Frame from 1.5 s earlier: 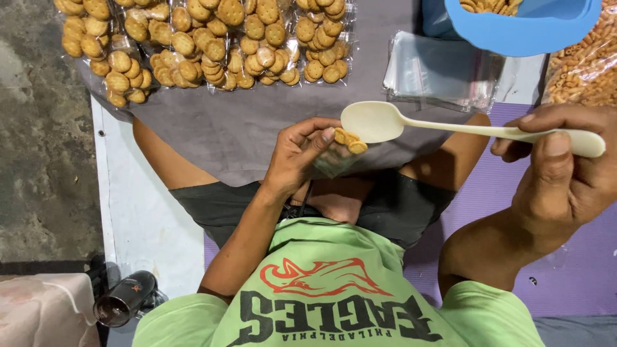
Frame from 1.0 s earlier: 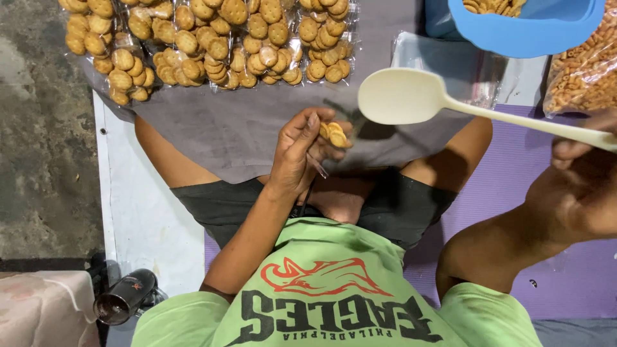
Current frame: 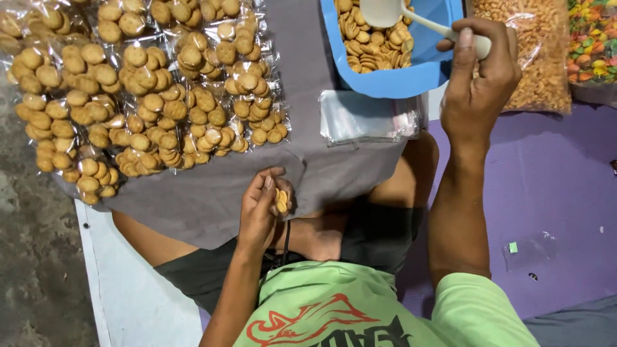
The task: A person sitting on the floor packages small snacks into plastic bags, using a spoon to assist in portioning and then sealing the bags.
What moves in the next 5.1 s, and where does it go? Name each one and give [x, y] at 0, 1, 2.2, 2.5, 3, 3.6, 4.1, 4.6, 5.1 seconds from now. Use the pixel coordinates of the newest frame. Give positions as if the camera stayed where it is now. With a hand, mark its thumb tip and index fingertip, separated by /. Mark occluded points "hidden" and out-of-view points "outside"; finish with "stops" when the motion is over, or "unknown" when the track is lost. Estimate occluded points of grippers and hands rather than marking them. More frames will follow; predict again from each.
white plastic spoon: [426, 23] [417, 38] [413, 44] [410, 44] [415, 50] [414, 37] [413, 46] [413, 46] [423, 48]
small clear bag with a few crackers: [285, 191] [291, 188] [288, 187] [288, 189] [288, 189] [289, 190] [299, 185] [292, 168] [290, 168]
left hand: [272, 181]/[282, 172] [284, 197]/[280, 178] [285, 199]/[280, 180] [284, 201]/[280, 182] [284, 200]/[280, 182] [286, 202]/[282, 185] [297, 193]/[290, 173] [281, 167]/[281, 154] [281, 172]/[274, 153]
right hand: [465, 33]/[455, 27] [464, 38]/[455, 35] [455, 43]/[447, 41] [455, 46]/[449, 45] [470, 50]/[461, 48] [459, 44]/[449, 40] [458, 50]/[448, 49] [457, 53]/[443, 55] [478, 50]/[468, 51]

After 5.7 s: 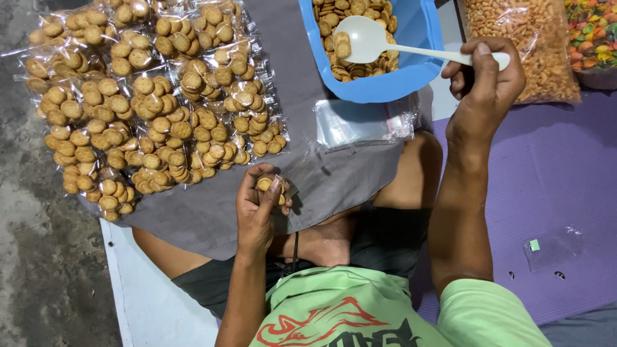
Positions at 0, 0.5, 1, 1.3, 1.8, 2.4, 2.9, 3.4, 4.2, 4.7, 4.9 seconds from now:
white plastic spoon: [416, 50] [402, 55] [412, 60] [427, 54] [433, 50] [425, 55] [439, 70] [414, 129] [391, 144] [403, 136] [399, 139]
small clear bag with a few crackers: [286, 179] [289, 183] [294, 184] [292, 186] [289, 186] [289, 185] [285, 185] [279, 184] [283, 186] [273, 187] [274, 187]
small portion of round crackers: hidden hidden [342, 70] [347, 58] [353, 50] [342, 62] [361, 70] [342, 139] [318, 172] [329, 161] [325, 165]
left hand: [277, 185]/[271, 167] [279, 186]/[272, 169] [280, 189]/[275, 173] [281, 190]/[276, 174] [281, 191]/[275, 173] [280, 191]/[275, 174] [275, 185]/[272, 171] [266, 185]/[264, 172] [279, 187]/[276, 171] [263, 184]/[264, 184] [266, 186]/[264, 187]
right hand: [481, 49]/[467, 49] [454, 42]/[437, 48] [470, 38]/[455, 47] [498, 34]/[481, 44] [508, 33]/[493, 42] [498, 32]/[482, 43] [527, 52]/[510, 64] [488, 102]/[473, 112] [447, 111]/[437, 119] [466, 105]/[456, 113] [460, 109]/[449, 115]

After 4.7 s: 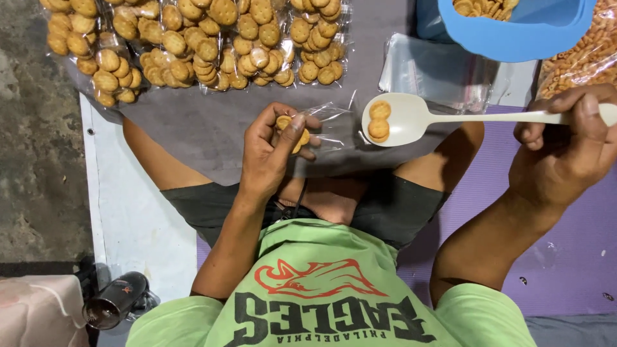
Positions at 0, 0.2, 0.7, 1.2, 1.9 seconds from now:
white plastic spoon: [484, 118] [478, 119] [471, 121] [450, 120] [453, 115]
small portion of round crackers: [379, 120] [372, 123] [367, 129] [357, 140] [358, 129]
left hand: [302, 124]/[301, 124] [307, 127]/[300, 127] [307, 126]/[309, 125] [313, 127]/[312, 110] [286, 124]/[286, 121]
right hand: [592, 102]/[569, 109] [582, 105]/[560, 109] [571, 100]/[546, 108] [547, 95]/[522, 103] [543, 88]/[524, 99]

